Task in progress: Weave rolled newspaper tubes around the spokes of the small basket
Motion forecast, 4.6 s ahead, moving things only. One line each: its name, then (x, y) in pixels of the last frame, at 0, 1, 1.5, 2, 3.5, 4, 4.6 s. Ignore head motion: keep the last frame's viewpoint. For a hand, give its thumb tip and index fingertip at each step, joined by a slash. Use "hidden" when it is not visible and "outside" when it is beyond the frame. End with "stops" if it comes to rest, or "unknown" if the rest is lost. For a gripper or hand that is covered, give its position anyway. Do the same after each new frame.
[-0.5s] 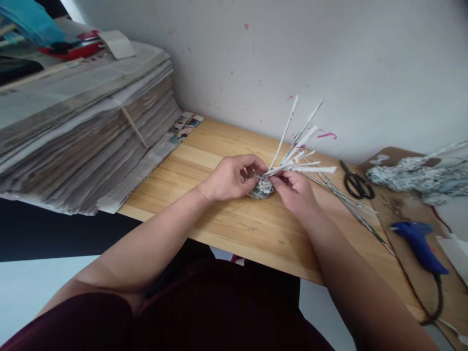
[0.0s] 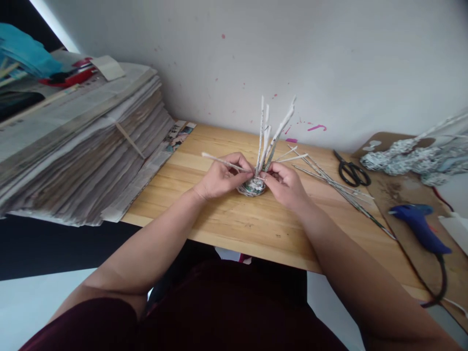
left hand: (255, 176)/(249, 174) (259, 176)/(251, 174) (262, 176)/(256, 173) (259, 171)/(254, 170) (257, 172)/(252, 176) (255, 167)/(248, 174) (258, 174)/(260, 172)

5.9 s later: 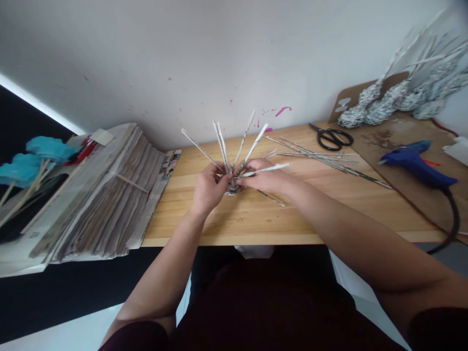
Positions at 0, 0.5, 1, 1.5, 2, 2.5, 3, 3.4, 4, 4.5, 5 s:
right hand: (235, 181)/(234, 177) (234, 168)/(243, 177) (233, 167)/(237, 173) (235, 172)/(234, 174) (235, 177)/(237, 181) (238, 173)/(240, 174) (237, 175)/(240, 174) (233, 173)/(238, 174) (232, 171)/(237, 172) (230, 170)/(236, 172) (235, 169)/(237, 172)

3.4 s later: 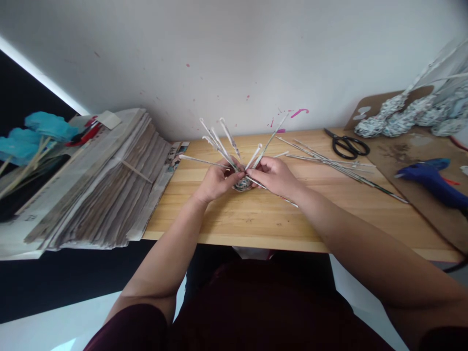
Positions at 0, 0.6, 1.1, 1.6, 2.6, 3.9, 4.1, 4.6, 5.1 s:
left hand: (245, 175)/(242, 172) (247, 174)/(244, 169) (247, 171)/(244, 169) (248, 178)/(244, 172) (247, 175)/(244, 173) (250, 183)/(253, 183) (252, 184)/(256, 184) (247, 181)/(250, 177) (246, 175)/(246, 172)
right hand: (246, 171)/(250, 173) (246, 170)/(250, 171) (243, 169)/(249, 171) (248, 168)/(250, 171) (251, 180)/(249, 173) (245, 167)/(251, 171) (246, 163)/(252, 167) (248, 163)/(241, 158) (248, 166)/(243, 163)

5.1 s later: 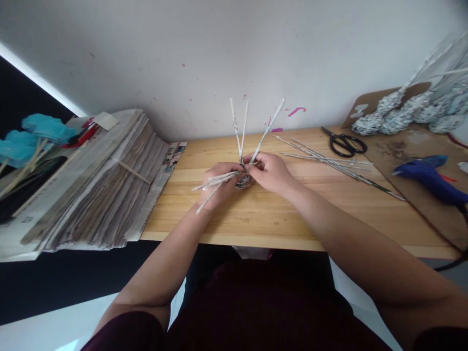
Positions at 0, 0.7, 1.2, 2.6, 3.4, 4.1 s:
left hand: (243, 174)/(243, 172) (238, 171)/(238, 173) (238, 171)/(238, 171) (237, 172)/(240, 170) (232, 171)/(237, 169) (236, 172)/(237, 175)
right hand: (245, 166)/(240, 163) (250, 168)/(244, 167) (249, 161)/(252, 165) stops

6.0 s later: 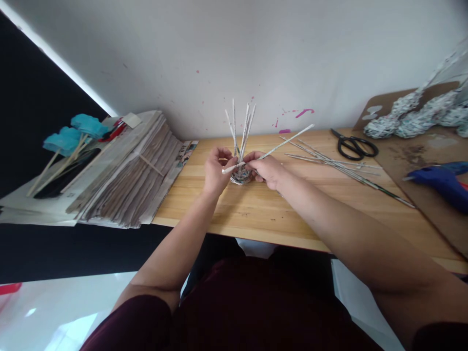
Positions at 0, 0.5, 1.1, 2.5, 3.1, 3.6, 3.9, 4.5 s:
left hand: (235, 160)/(232, 154) (238, 163)/(238, 163) (239, 168)/(240, 167) (243, 167)/(240, 166) (242, 165)/(242, 164) (242, 175)/(236, 170) (239, 173)/(237, 168) (238, 171)/(237, 170)
right hand: (246, 170)/(245, 162) (244, 169)/(246, 164) (242, 163)/(245, 164) (243, 158)/(247, 158) (246, 152)/(247, 150) (241, 167)/(244, 169) (241, 168)/(242, 168) (239, 183)/(239, 177)

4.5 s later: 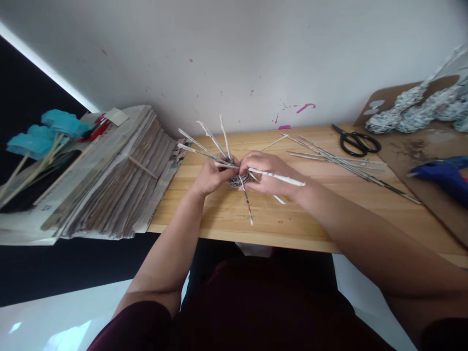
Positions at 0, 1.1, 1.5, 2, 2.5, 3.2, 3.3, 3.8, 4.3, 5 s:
left hand: (241, 172)/(239, 170) (244, 169)/(237, 169) (247, 169)/(241, 168) (246, 169)/(245, 168) (241, 174)/(236, 171) (239, 174)/(231, 175) (238, 176)/(231, 175) (238, 176)/(231, 173) (239, 173)/(234, 172) (244, 173)/(238, 174)
right hand: (242, 185)/(242, 179) (243, 155)/(254, 164) (241, 157)/(251, 168) (244, 165)/(247, 177) (242, 168)/(250, 171) (244, 178)/(239, 170) (241, 179)/(239, 174) (241, 177)/(241, 178) (246, 167)/(247, 169) (245, 172)/(247, 171)

